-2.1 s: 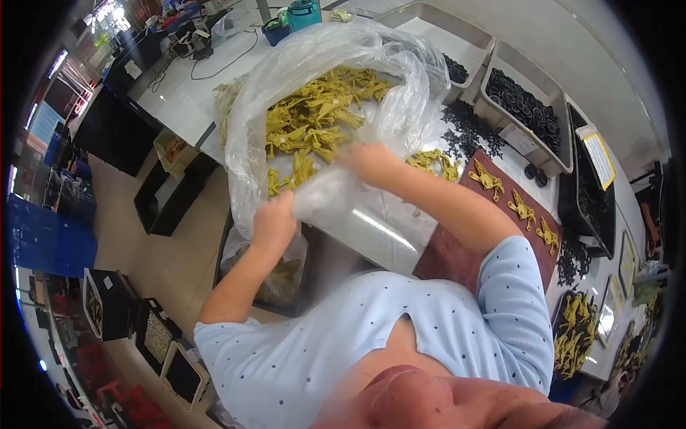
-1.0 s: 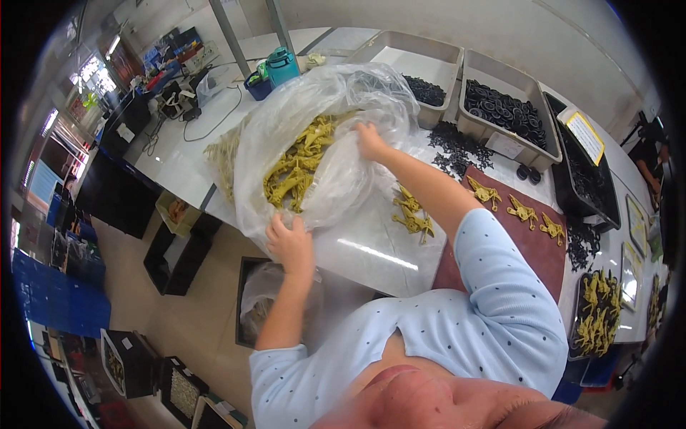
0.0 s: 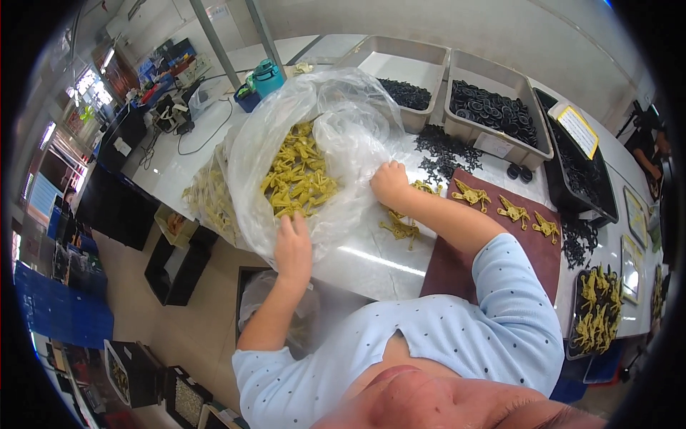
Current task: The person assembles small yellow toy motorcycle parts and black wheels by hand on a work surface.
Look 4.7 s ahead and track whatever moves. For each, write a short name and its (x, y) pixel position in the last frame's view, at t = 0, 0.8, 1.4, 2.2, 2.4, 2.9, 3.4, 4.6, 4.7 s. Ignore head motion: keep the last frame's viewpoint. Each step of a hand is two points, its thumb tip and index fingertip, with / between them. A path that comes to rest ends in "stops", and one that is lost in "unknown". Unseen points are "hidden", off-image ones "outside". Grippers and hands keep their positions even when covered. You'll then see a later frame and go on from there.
yellow motorcycle frame half: hidden hidden (357, 124) (475, 244) (477, 248) (479, 239) (455, 232) hidden hidden
yellow motorcycle frame half: hidden hidden hidden (474, 237) (477, 241) (436, 209) hidden hidden hidden
left hand: (298, 234)/(298, 216) (333, 226)/(314, 209) (337, 213)/(331, 205) (471, 272)/(481, 227) (482, 275)/(478, 232) (443, 220)/(436, 197) (402, 226)/(397, 198) (434, 223)/(439, 206) (443, 231)/(448, 214)
right hand: (379, 190)/(382, 183) (316, 154)/(304, 148) (365, 140)/(366, 123) (478, 272)/(476, 247) (483, 269)/(480, 247) (487, 251)/(484, 236) (470, 237)/(476, 229) (468, 225)/(456, 230) (467, 231)/(456, 239)

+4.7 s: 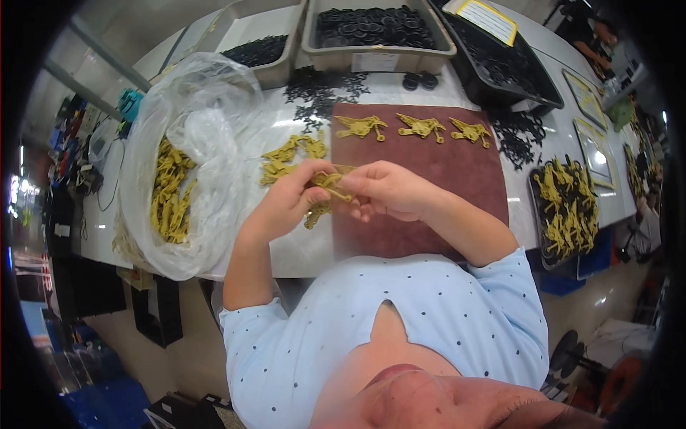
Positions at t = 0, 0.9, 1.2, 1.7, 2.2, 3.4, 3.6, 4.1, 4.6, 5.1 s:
yellow motorcycle frame half: (332, 183) (379, 200) (424, 163) (420, 169) stops
yellow motorcycle frame half: hidden hidden hidden hidden hidden (391, 177) (390, 189) (425, 181) (468, 167) (478, 167)
yellow motorcycle frame half: hidden hidden hidden hidden hidden (388, 174) (390, 184) (343, 173) hidden hidden
left hand: (320, 189)/(322, 166) (338, 208)/(338, 171) (303, 171)/(293, 142) (193, 176)/(192, 171) (173, 199)/(168, 199) (350, 175)/(354, 165) (403, 220)/(404, 170) (355, 185)/(346, 147) (293, 167)/(284, 140) (172, 197)/(171, 196)
right hand: (348, 179)/(339, 191) (395, 216)/(391, 222) (442, 163)/(441, 173) (447, 168)/(461, 168) (434, 164)/(443, 158) (410, 208)/(397, 207) (402, 207)/(388, 208) (454, 199)/(444, 202) (489, 171)/(486, 180) (492, 167)/(507, 161)

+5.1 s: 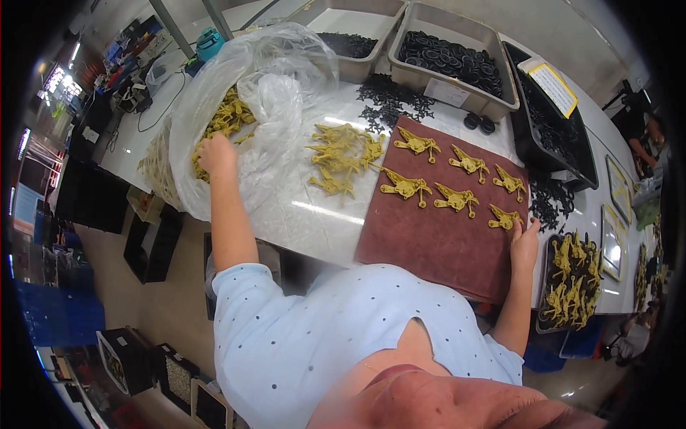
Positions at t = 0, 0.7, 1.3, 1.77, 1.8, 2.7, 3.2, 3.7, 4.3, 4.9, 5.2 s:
yellow motorcycle frame half: hidden (344, 171) (400, 195) (392, 209) (397, 206) (392, 237) (393, 230) stops
yellow motorcycle frame half: hidden (341, 170) (392, 198) (383, 206) (376, 199) hidden hidden hidden hidden hidden hidden
yellow motorcycle frame half: hidden hidden hidden hidden hidden hidden hidden (376, 165) (418, 227) (450, 234) (451, 248)
left hand: (219, 141)/(218, 140) (338, 151)/(350, 145) (358, 164)/(367, 160) (386, 223)/(388, 179) (380, 217)/(381, 176) (301, 147)/(299, 132) (227, 143)/(224, 141) (346, 184)/(362, 156) (419, 258)/(436, 229) (344, 158)/(344, 130) (319, 139)/(313, 120)
right hand: (519, 221)/(533, 220) (432, 202)/(418, 204) (420, 207)/(405, 212) (404, 221)/(393, 226) (408, 220)/(398, 226) (402, 252)/(412, 225) (402, 244)/(411, 217) (383, 216)/(388, 199) (426, 242)/(419, 243) (460, 251)/(456, 257) (463, 258)/(464, 256)

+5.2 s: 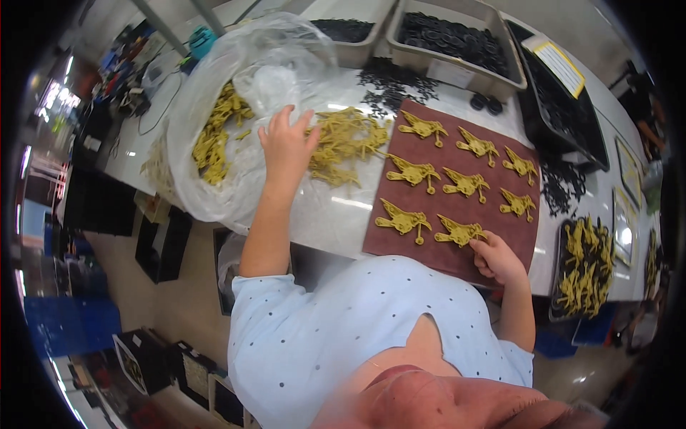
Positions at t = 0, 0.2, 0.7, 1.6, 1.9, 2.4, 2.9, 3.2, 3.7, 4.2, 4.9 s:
yellow motorcycle frame half: hidden hidden hidden (404, 185) (446, 212) (491, 217) (509, 236) (507, 235) (506, 242) stops
yellow motorcycle frame half: hidden hidden hidden (390, 190) (434, 206) (408, 148) hidden hidden hidden hidden hidden
left hand: (314, 129)/(306, 111) (227, 135)/(227, 134) (213, 142)/(211, 144) (367, 172)/(375, 171) (440, 237)/(455, 195) (408, 163)/(414, 136) (366, 145)/(363, 112) (447, 232)/(468, 206) (470, 233)/(488, 204) (507, 191)/(514, 165) (505, 193)/(514, 168)
right hand: (473, 242)/(474, 240) (469, 240)/(490, 213) (480, 227)/(492, 204) (433, 205)/(420, 202) (444, 224)/(437, 228) (498, 235)/(491, 234) (523, 246)/(520, 252) (503, 251)/(521, 226) (543, 193)/(540, 185) (557, 175)/(554, 171) (545, 166)/(546, 165)

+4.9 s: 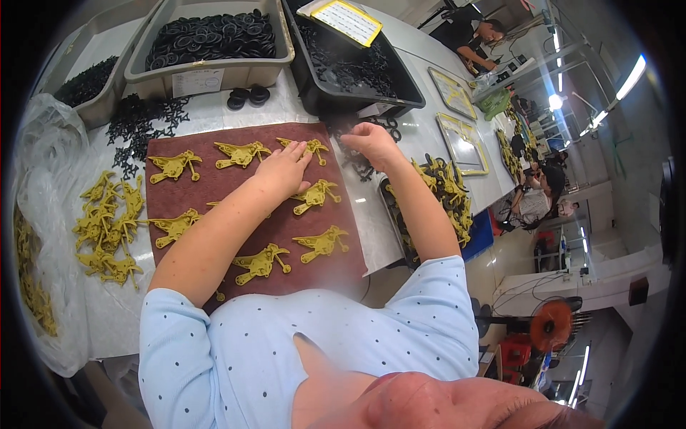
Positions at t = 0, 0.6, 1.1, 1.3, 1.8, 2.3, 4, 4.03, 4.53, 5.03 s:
small black toy handlebar: (343, 139) (313, 134) stops
right hand: (343, 137)/(345, 134) (317, 136)/(313, 131) (317, 137)/(314, 133) (315, 137)/(312, 133) (316, 133)/(308, 136) (346, 162)/(341, 154) (255, 138)/(250, 137) (255, 138)/(250, 136) (346, 150)/(351, 146) (327, 134)/(334, 130)

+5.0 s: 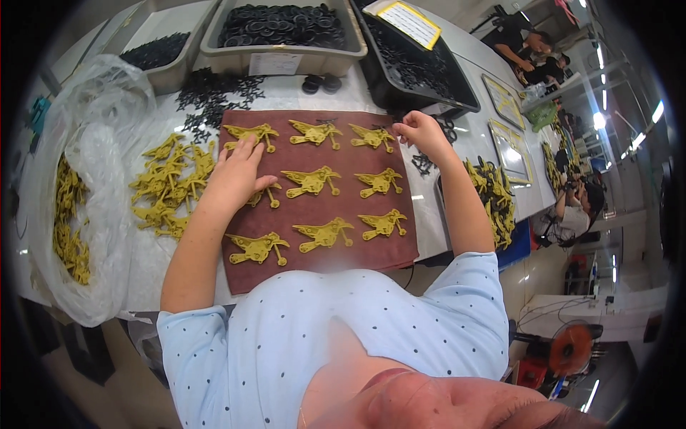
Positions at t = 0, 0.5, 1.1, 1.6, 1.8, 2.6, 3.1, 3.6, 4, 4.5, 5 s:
small black toy handlebar: (394, 131) (269, 114) (261, 121) stops
small black toy handlebar: hidden hidden hidden hidden hidden hidden hidden (400, 151) (387, 164) (384, 167) (384, 172)
left hand: (271, 180)/(260, 144) (275, 172)/(257, 138) (276, 173)/(259, 138) (275, 171)/(260, 136) (267, 172)/(253, 140) (376, 214)/(378, 187) (368, 214)/(374, 187) (369, 216)/(375, 189) unknown
right hand: (395, 127)/(401, 124) (282, 111)/(280, 105) (270, 120)/(268, 117) (275, 121)/(270, 117) (338, 99)/(330, 95) (413, 173)/(418, 164) (418, 162)/(413, 154) (408, 150)/(404, 143) (392, 161)/(385, 159) (391, 162)/(382, 161) (384, 173)/(385, 166)

